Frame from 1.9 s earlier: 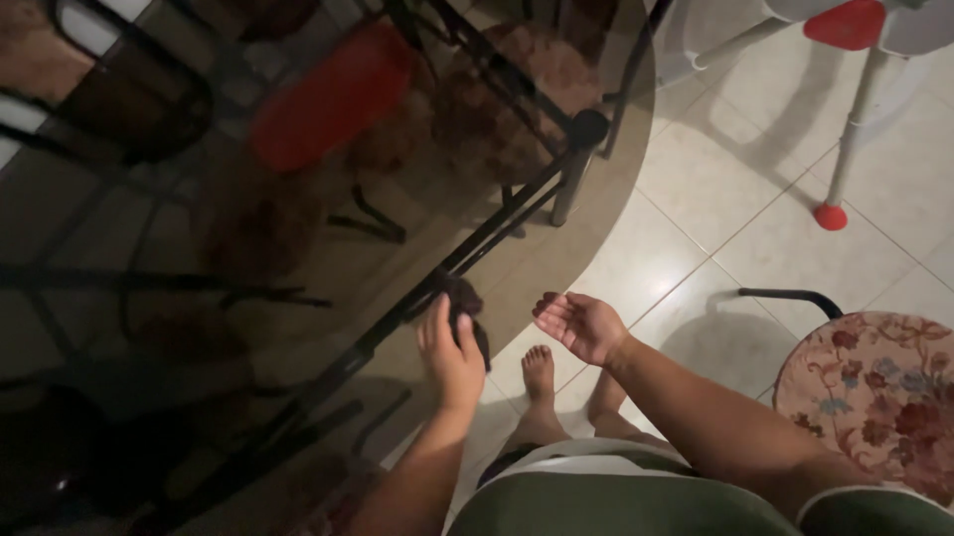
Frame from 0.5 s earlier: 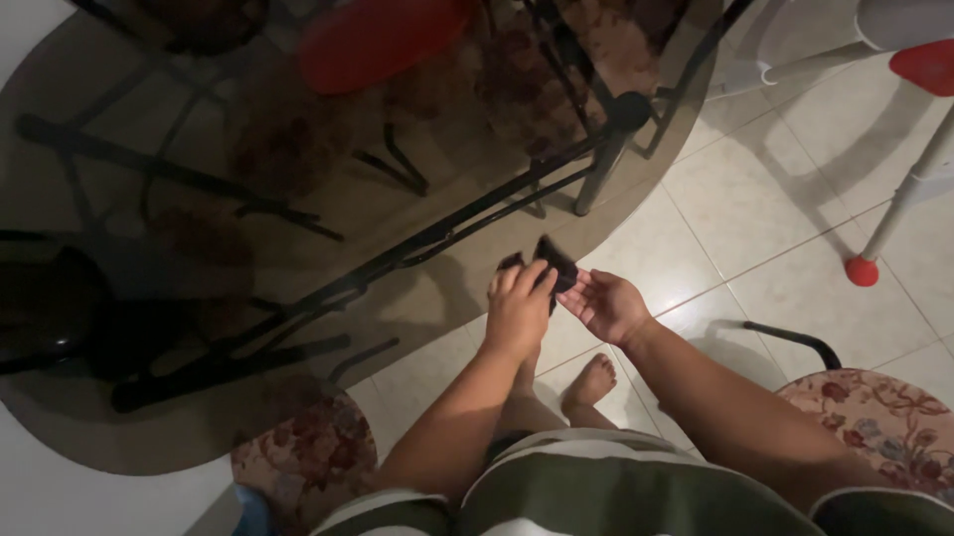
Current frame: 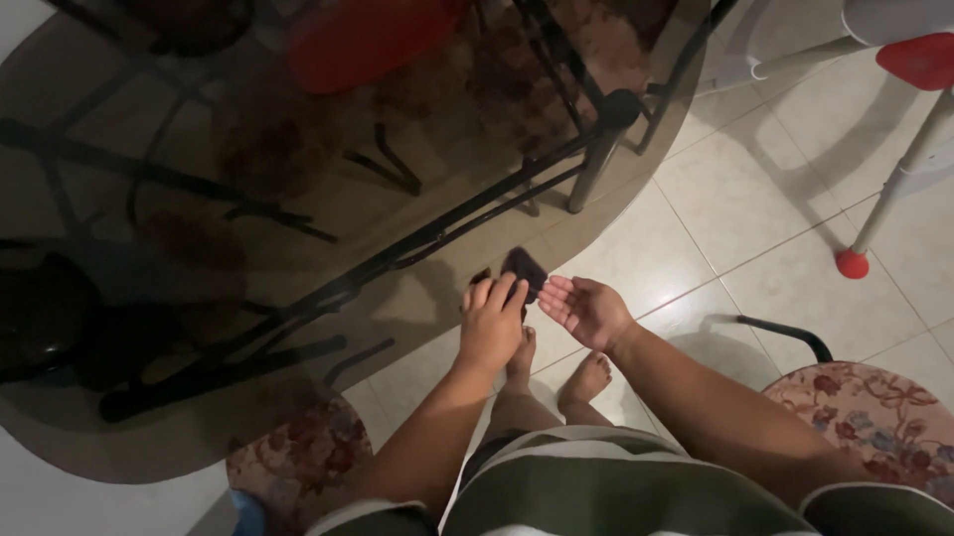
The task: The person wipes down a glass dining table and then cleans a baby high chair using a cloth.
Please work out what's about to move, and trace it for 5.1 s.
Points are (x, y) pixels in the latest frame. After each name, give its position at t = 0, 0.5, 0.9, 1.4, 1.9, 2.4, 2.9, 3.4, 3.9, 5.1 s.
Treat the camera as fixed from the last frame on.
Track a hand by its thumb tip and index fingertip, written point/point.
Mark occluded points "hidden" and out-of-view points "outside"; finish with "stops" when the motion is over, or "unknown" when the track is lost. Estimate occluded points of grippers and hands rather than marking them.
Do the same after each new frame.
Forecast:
dark brown cloth: (516, 277) (516, 279) (490, 221) (518, 234) (549, 191) (514, 238) (495, 221) (517, 181) (490, 235) (685, 36)
left hand: (523, 316)/(526, 285) (515, 312)/(523, 290) (498, 240)/(492, 220) (525, 256)/(522, 234) (572, 219)/(557, 197) (518, 254)/(511, 232) (500, 244)/(499, 222) (551, 195)/(519, 160) (529, 279)/(505, 231) (700, 88)/(708, 51)
right hand: (575, 279)/(553, 281) (581, 272)/(558, 274) (591, 270)/(569, 272) (598, 264)/(575, 266) (613, 267)/(590, 268) (610, 270)/(586, 272) (601, 273)/(577, 275) (610, 267)/(588, 267) (631, 249)/(606, 249) (688, 170)/(670, 163)

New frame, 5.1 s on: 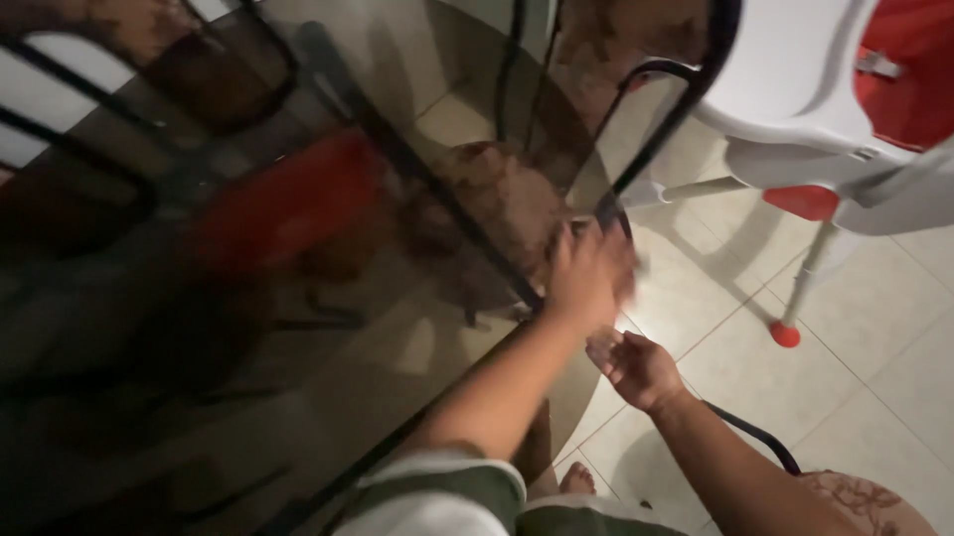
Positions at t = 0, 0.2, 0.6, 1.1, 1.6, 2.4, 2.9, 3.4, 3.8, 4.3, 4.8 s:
dark brown cloth: (599, 238) (461, 365) (465, 242) (283, 293) (607, 246) outside outside outside outside outside outside
left hand: (624, 288)/(623, 251) (495, 401)/(484, 354) (498, 274)/(483, 240) (310, 286)/(280, 272) (615, 270)/(618, 250) outside outside outside outside outside outside
right hand: (628, 334)/(610, 332) (626, 323)/(613, 325) (619, 306)/(597, 303) (621, 300)/(594, 296) (682, 304)/(657, 298) outside outside outside outside outside outside

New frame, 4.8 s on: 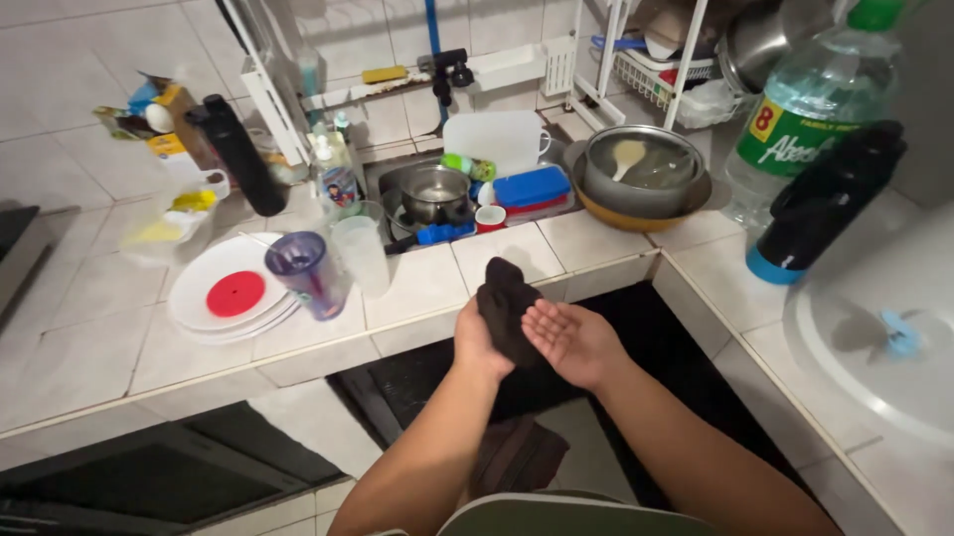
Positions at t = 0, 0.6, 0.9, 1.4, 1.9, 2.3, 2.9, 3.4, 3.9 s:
dark brown cloth: (508, 310) (498, 265) (454, 222) (437, 181) (466, 160) (483, 168) (487, 180) (488, 169) (478, 166)
black faucet handle: (437, 130) (437, 130) (437, 130) (437, 130) (441, 124) (438, 121) (438, 104) stops
left hand: (485, 289)/(511, 284) (476, 247)/(496, 239) (435, 209)/(453, 198) (397, 168)/(425, 156) (437, 138)/(462, 137) (470, 145)/(483, 150) (469, 162)/(467, 171) (462, 153)/(464, 152) (473, 139)/(472, 143)
right hand: (560, 306)/(541, 305) (542, 257)/(524, 260) (493, 213)/(478, 217) (472, 158)/(468, 155) (438, 129)/(452, 111) (443, 143)/(430, 111) (451, 151)/(458, 172) (468, 154)/(471, 151) (464, 135)/(464, 135)

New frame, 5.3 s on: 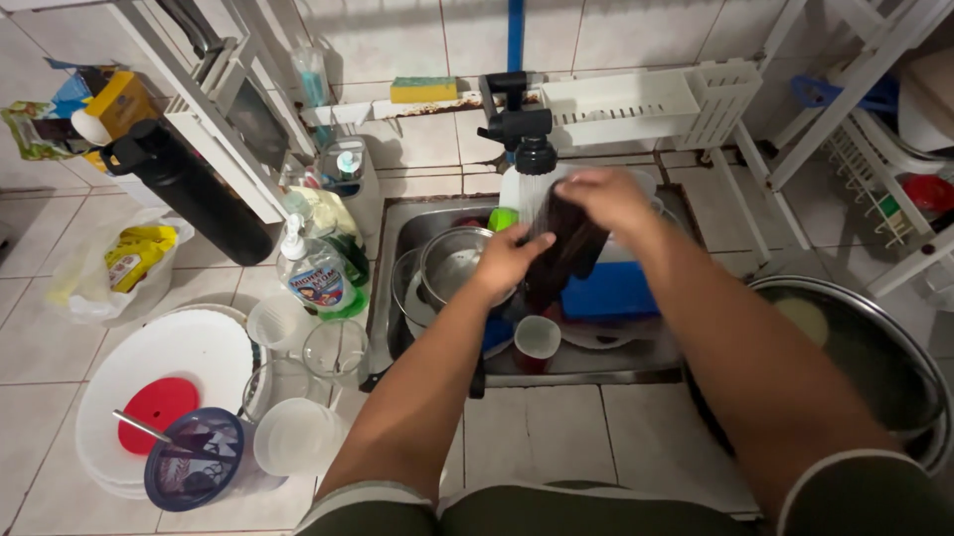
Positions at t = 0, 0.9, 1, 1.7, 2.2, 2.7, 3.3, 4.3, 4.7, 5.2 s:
dark brown cloth: (566, 241) (538, 217) (517, 213) (542, 230) (536, 255) (532, 259) (513, 253) (558, 249) (565, 259) (523, 269)
left hand: (550, 237)/(547, 238) (511, 172)/(521, 181) (479, 160)/(489, 167) (525, 254)/(516, 227) (544, 241)/(540, 229) (549, 246)/(548, 252) (538, 250)/(536, 244) (553, 244)/(554, 232) (557, 249)/(562, 237) (517, 249)/(518, 267)
right hand: (560, 188)/(562, 187) (531, 261)/(531, 247) (526, 263)/(525, 251) (566, 212)/(564, 187) (537, 228)/(529, 229) (483, 198)/(485, 157) (536, 246)/(494, 211) (545, 266)/(535, 251) (544, 284)/(542, 256) (553, 241)/(542, 246)

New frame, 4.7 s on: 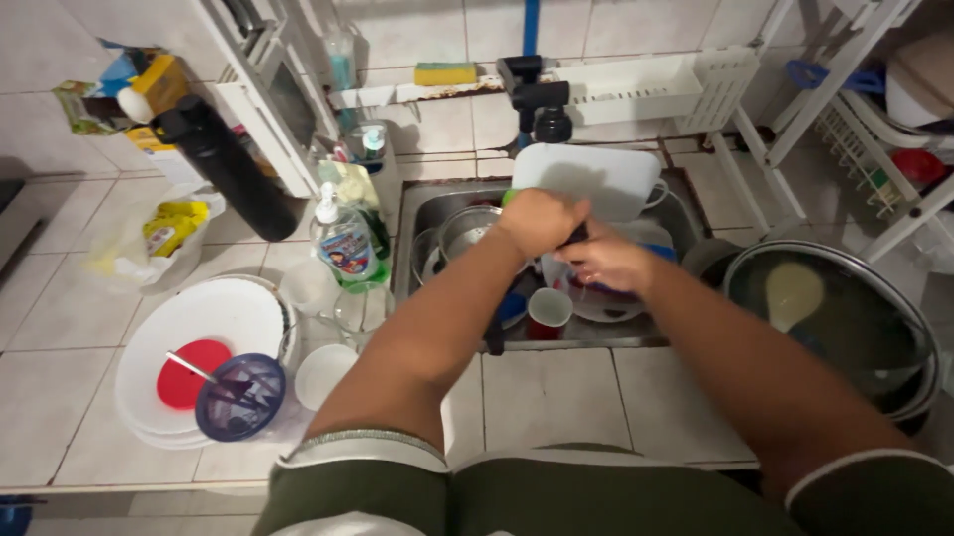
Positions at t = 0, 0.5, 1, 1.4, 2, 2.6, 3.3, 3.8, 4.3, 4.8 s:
dark brown cloth: (575, 234) (535, 244) (467, 323) outside outside hidden hidden hidden hidden hidden
left hand: (568, 224)/(572, 212) (532, 220)/(531, 241) (429, 317)/(430, 313) outside outside unknown
right hand: (555, 257)/(553, 232) (564, 217)/(552, 224) (490, 278)/(472, 265) outside/(304, 527) outside unknown

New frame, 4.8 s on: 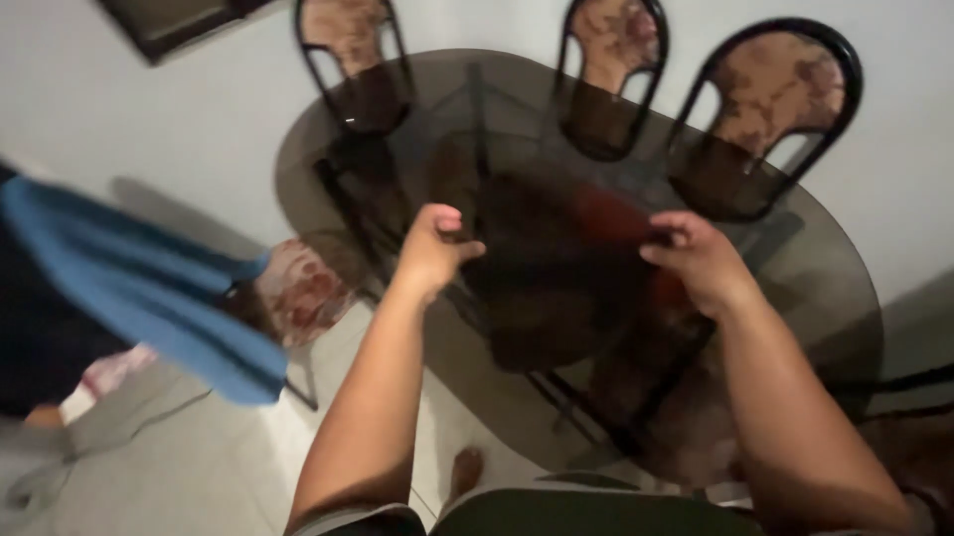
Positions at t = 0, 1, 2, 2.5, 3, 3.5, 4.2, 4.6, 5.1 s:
dark brown cloth: (559, 295) (511, 289) (548, 351) (346, 244) (292, 167) (430, 263) (462, 201) (464, 169) (438, 132)
left hand: (481, 249)/(457, 219) (468, 257)/(468, 243) (551, 395)/(575, 373) (365, 257)/(359, 233) (311, 168)/(295, 150) (436, 273)/(452, 251) (465, 208)/(473, 203) (465, 179)/(474, 171) (454, 134)/(448, 127)
right hand: (645, 255)/(654, 226) (575, 314)/(607, 293) (572, 330)/(582, 326) (462, 266)/(466, 253) (431, 203)/(441, 200) (452, 205)/(458, 200) (490, 210)/(498, 210) (511, 195)/(521, 199) (519, 197)/(535, 198)

